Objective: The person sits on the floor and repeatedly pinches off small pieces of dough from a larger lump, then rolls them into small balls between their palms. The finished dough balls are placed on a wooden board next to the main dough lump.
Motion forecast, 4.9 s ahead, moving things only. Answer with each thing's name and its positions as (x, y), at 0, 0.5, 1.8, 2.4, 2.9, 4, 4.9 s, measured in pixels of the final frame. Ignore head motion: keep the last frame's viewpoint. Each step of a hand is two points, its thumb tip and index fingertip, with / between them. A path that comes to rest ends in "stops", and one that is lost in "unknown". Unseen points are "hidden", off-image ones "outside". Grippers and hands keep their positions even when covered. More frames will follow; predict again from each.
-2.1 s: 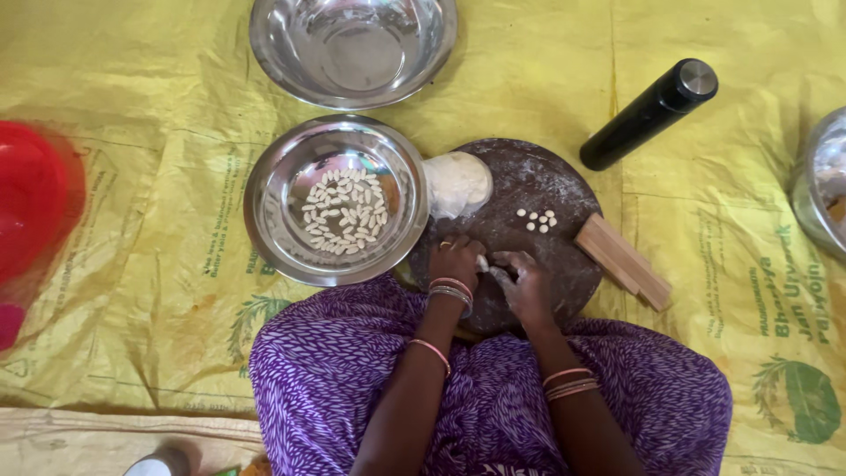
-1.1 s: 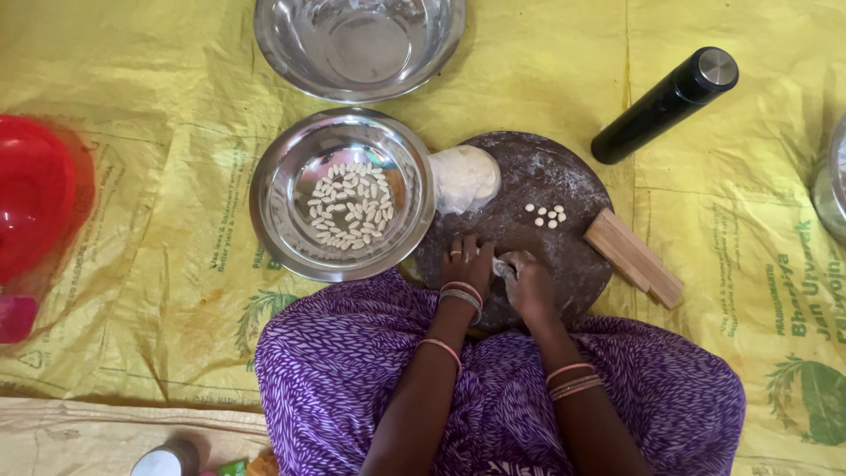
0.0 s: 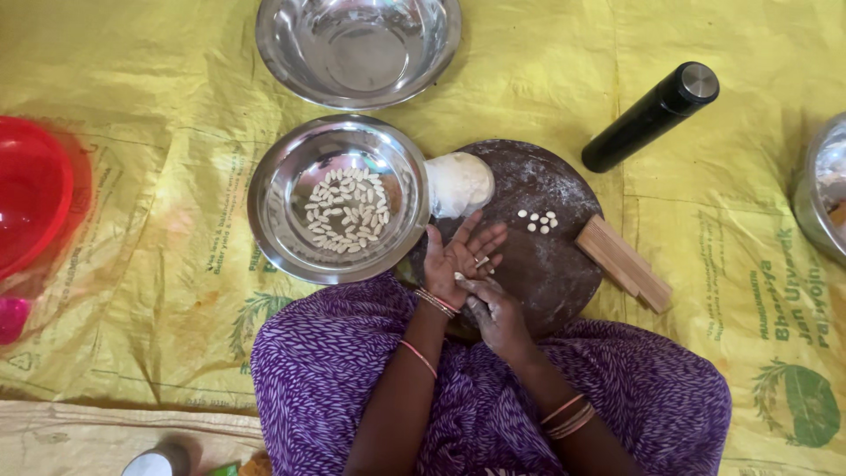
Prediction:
tiny dough ball: (459, 276) (454, 267) (461, 275) (474, 287) hidden hidden (523, 272)
left hand: (424, 224)/(482, 212) (403, 227)/(462, 199) (411, 229)/(472, 209) (462, 236)/(500, 230) (503, 270)/(550, 281) (436, 256)/(491, 238) (412, 246)/(454, 224)
right hand: (468, 298)/(462, 280) (472, 296)/(470, 271) (480, 298)/(468, 278) (487, 313)/(478, 295) (505, 266)/(509, 249) (485, 276)/(501, 236) (529, 269)/(521, 256)

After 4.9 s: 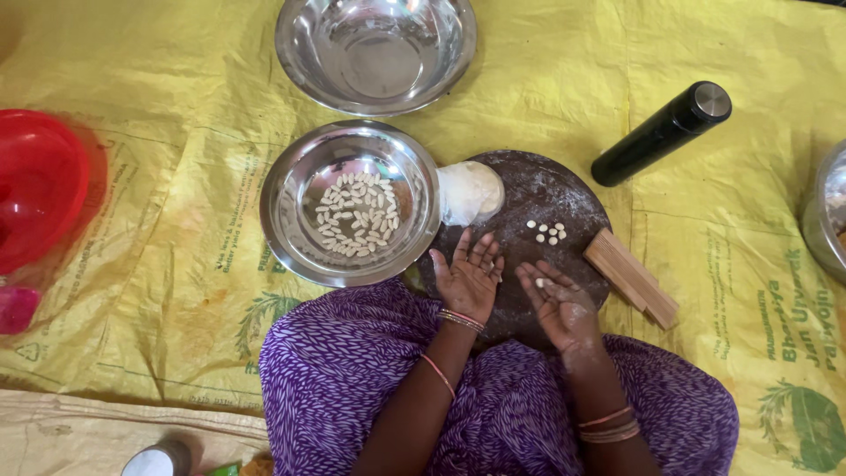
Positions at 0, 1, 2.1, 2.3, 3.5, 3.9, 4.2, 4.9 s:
tiny dough ball: (539, 282) (550, 247) stops
tiny dough ball: hidden hidden hidden (504, 281) (489, 299) hidden hidden hidden
left hand: (429, 250)/(472, 230) (464, 244)/(461, 236) (494, 279)/(478, 254) (495, 279)/(479, 257) (446, 264)/(498, 247) (487, 276)/(524, 278) (468, 268)/(511, 266) (448, 266)/(499, 240)
right hand: (546, 280)/(538, 265) (591, 251)/(588, 239) (505, 287)/(508, 275) (505, 285)/(505, 281) (508, 288)/(501, 281) (485, 309)/(479, 282) (558, 267)/(515, 258) (477, 304)/(480, 254)

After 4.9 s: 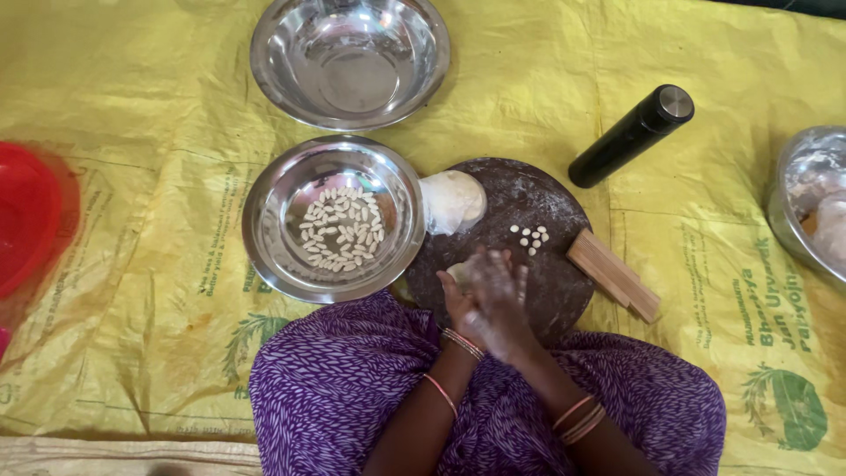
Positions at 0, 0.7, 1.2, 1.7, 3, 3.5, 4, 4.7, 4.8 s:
small flattened dough lump: (459, 274) (459, 274) hidden hidden (478, 279) (490, 281) (486, 285) (474, 277) (474, 279)
tiny dough ball: hidden hidden hidden (551, 290) (548, 253) stops
left hand: (436, 277)/(484, 249) (449, 274)/(500, 247) (419, 276)/(467, 248) (413, 273)/(460, 245) (444, 258)/(459, 243) (481, 290)/(488, 260) (476, 286)/(481, 268) (485, 299)/(486, 262) (484, 294)/(482, 259)
right hand: (467, 312)/(467, 263) (475, 276)/(494, 246) (477, 309)/(469, 282) (567, 279)/(541, 271) (487, 292)/(492, 279) (495, 288)/(494, 279) (494, 293)/(499, 275) (493, 293)/(495, 298) (496, 299)/(496, 300)

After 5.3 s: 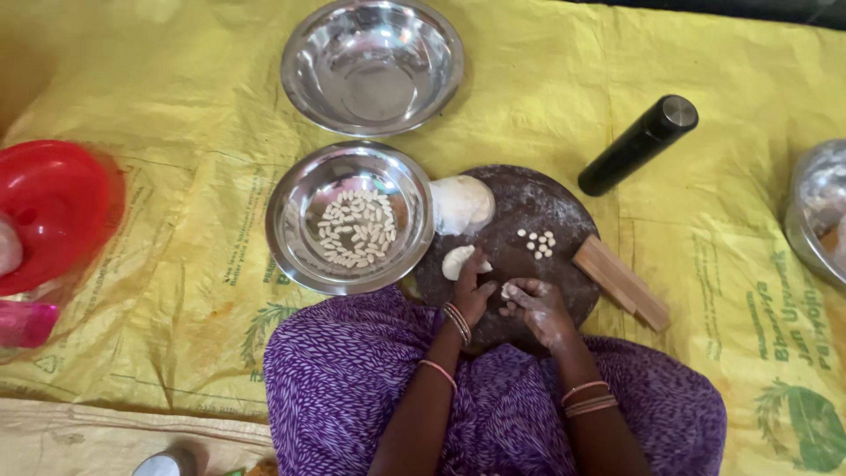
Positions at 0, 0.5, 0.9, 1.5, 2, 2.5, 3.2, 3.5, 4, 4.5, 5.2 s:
tiny dough ball: (508, 291) (480, 304) (482, 302) hidden hidden hidden (518, 255) (511, 263) (501, 277) (490, 291) hidden
left hand: (495, 284)/(480, 245) (460, 257)/(489, 250) (467, 257)/(496, 256) (446, 266)/(497, 250) (448, 268)/(508, 246) (440, 277)/(499, 258) (408, 260)/(434, 244) (465, 269)/(471, 262) (458, 262)/(477, 262) (464, 263)/(487, 266) (462, 269)/(514, 264)
right hand: (511, 286)/(506, 284) (481, 306)/(488, 306) (496, 285)/(489, 279) (472, 278)/(462, 266) (475, 270)/(496, 254) (494, 288)/(507, 257) (517, 258)/(515, 253) (493, 276)/(492, 265) (483, 285)/(485, 278) (493, 289)/(493, 279) (484, 296)/(491, 275)

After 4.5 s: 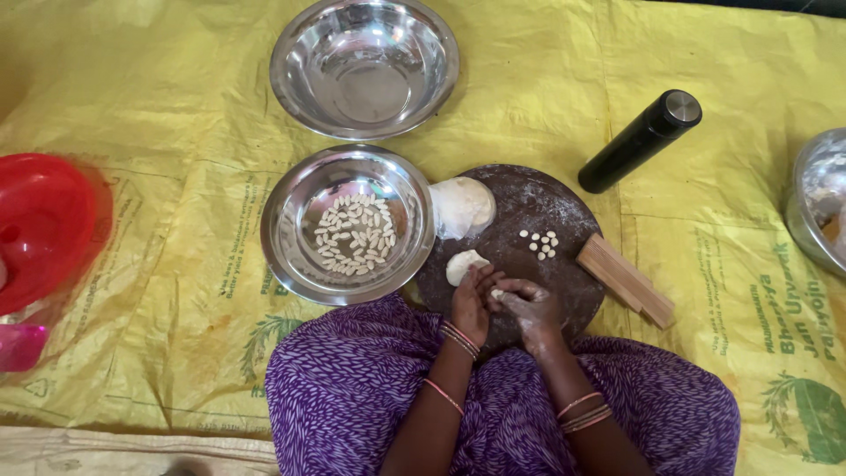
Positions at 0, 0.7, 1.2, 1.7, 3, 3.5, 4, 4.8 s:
tiny dough ball: (497, 294) hidden hidden hidden hidden hidden (554, 286) (549, 252)
left hand: (469, 266)/(492, 268) (468, 272)/(521, 266) (453, 283)/(488, 275) (463, 288)/(528, 274) (474, 299)/(526, 276) (404, 285)/(445, 255) (419, 276)/(454, 253) (419, 279)/(449, 258)
right hand: (500, 292)/(499, 282) (493, 300)/(499, 279) (544, 323)/(491, 273) (516, 271)/(501, 239) (485, 283)/(538, 272) (473, 308)/(467, 285) (560, 282)/(550, 275) (552, 256)/(560, 251)

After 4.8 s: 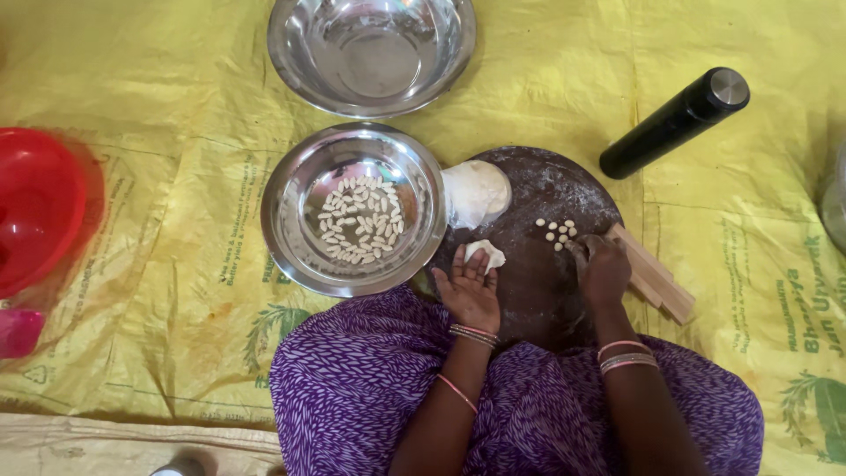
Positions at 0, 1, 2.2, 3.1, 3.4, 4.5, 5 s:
tiny dough ball: hidden hidden hidden (504, 284) (490, 306) hidden hidden
left hand: (431, 269)/(464, 248) (429, 269)/(461, 252) (452, 265)/(485, 255) (449, 265)/(491, 254) (456, 261)/(490, 258) (510, 289)/(523, 277) (498, 278)/(563, 287)
right hand: (573, 248)/(582, 242) (584, 246)/(595, 241) (509, 266)/(505, 247) (503, 283)/(504, 278) (491, 311)/(492, 306) (549, 309)/(512, 275) (533, 286)/(540, 256)

